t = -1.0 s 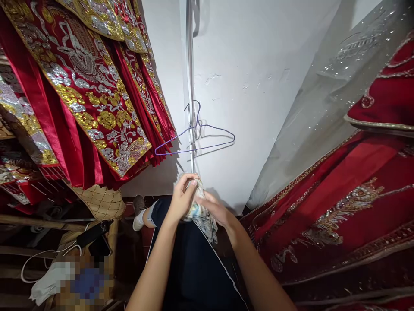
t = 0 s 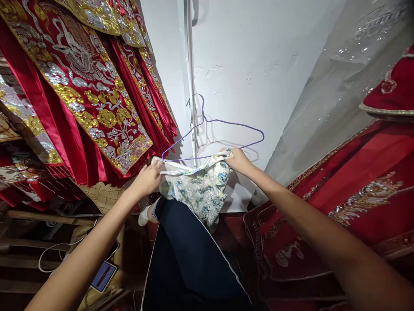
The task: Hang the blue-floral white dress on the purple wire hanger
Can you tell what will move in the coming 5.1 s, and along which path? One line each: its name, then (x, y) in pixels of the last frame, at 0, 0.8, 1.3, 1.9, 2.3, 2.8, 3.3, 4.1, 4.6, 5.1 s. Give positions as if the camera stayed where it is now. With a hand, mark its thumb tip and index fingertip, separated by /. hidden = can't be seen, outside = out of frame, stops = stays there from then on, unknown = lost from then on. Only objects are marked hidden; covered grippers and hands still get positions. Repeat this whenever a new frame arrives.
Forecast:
blue-floral white dress: (197, 186) (203, 175) (210, 180) (221, 169) (196, 240) (194, 195) (201, 169) (192, 169) (191, 171) (194, 166)
purple wire hanger: (208, 136) (198, 130) (197, 125) (207, 109) (189, 161) (173, 145) (190, 126) (187, 136) stops
left hand: (161, 175)/(166, 169) (164, 138)/(166, 135) (177, 136)/(178, 130) (174, 125)/(174, 122) (193, 186)/(194, 177) (146, 142)/(149, 133) (187, 159)/(177, 154) (187, 187)/(188, 188) (182, 191)/(187, 188) (201, 203)/(200, 208)
right hand: (228, 159)/(221, 159) (242, 147)/(237, 144) unknown

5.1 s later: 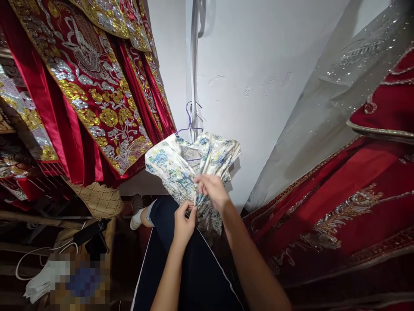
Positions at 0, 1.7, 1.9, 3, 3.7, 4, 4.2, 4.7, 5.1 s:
blue-floral white dress: (193, 171) (200, 205) (192, 199) (190, 185) (194, 184) (197, 177) (202, 174) (200, 180) (207, 174)
purple wire hanger: (191, 143) (191, 143) (191, 143) (193, 144) (192, 143) (189, 135) (189, 127) (190, 136) (183, 126)
left hand: (197, 209)/(197, 213) (197, 177)/(200, 177) (195, 178)/(197, 172) (149, 171)/(149, 172) (159, 148)/(168, 139) (157, 142)/(164, 137) (158, 133)/(156, 125) (155, 148)/(155, 151) (164, 137)/(163, 141)

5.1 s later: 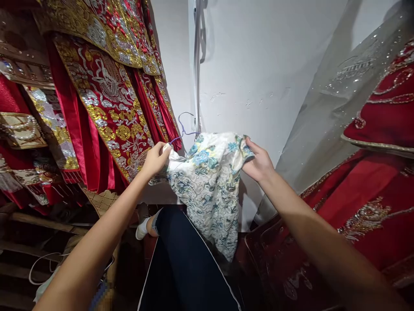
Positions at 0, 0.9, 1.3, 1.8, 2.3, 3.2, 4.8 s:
blue-floral white dress: (210, 183) (191, 195) (192, 191) (195, 185) (204, 187) (204, 185) (206, 182)
purple wire hanger: (188, 138) (198, 158) (189, 154) (198, 154) stops
right hand: (244, 140)/(228, 144) (222, 173)/(227, 151) (204, 176)/(206, 152) (200, 194)/(202, 207) (195, 210)/(200, 225) (210, 150)/(207, 153) (205, 201)/(203, 209)

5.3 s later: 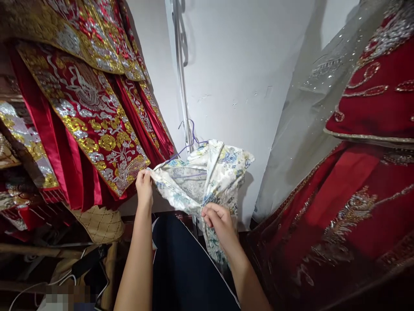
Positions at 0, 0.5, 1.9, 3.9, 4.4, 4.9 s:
blue-floral white dress: (208, 186) (196, 203) (220, 244) (216, 199) (210, 197) (213, 189)
purple wire hanger: (193, 155) (193, 155) (193, 155) (191, 149) (193, 147) (202, 128)
right hand: (206, 208)/(205, 217) (200, 203)/(200, 214) (222, 239)/(217, 240) unknown

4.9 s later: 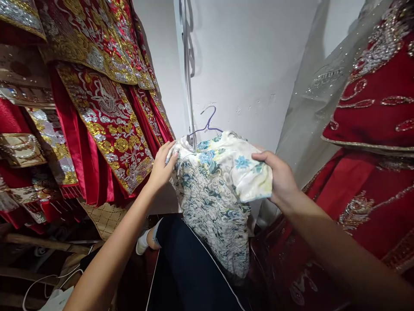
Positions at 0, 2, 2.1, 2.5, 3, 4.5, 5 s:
blue-floral white dress: (217, 190) (201, 187) (203, 193) (198, 205) (194, 203) (197, 190) (202, 193)
purple wire hanger: (207, 134) (195, 142) (195, 156) (194, 162) stops
left hand: (180, 156)/(179, 142) (170, 211)/(175, 203) (186, 215)/(182, 208) (182, 228)/(180, 222) (174, 232)/(172, 228) (182, 163)/(182, 164) (169, 198)/(170, 202)
right hand: (248, 158)/(237, 149) (254, 139)/(250, 141) (261, 151)/(255, 152) (234, 205)/(236, 202) (200, 214)/(204, 224) (197, 176)/(196, 184) (195, 214)/(195, 226)

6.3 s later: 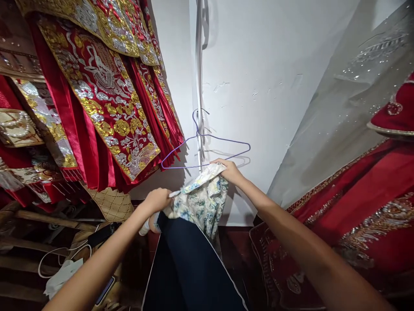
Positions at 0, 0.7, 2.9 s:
blue-floral white dress: (202, 200) (201, 190) (212, 191)
purple wire hanger: (202, 149) (207, 153) (201, 139)
left hand: (176, 197)/(172, 200) (174, 172)/(171, 176) (171, 150)/(173, 152)
right hand: (218, 171)/(210, 165) (223, 177)/(218, 173) unknown

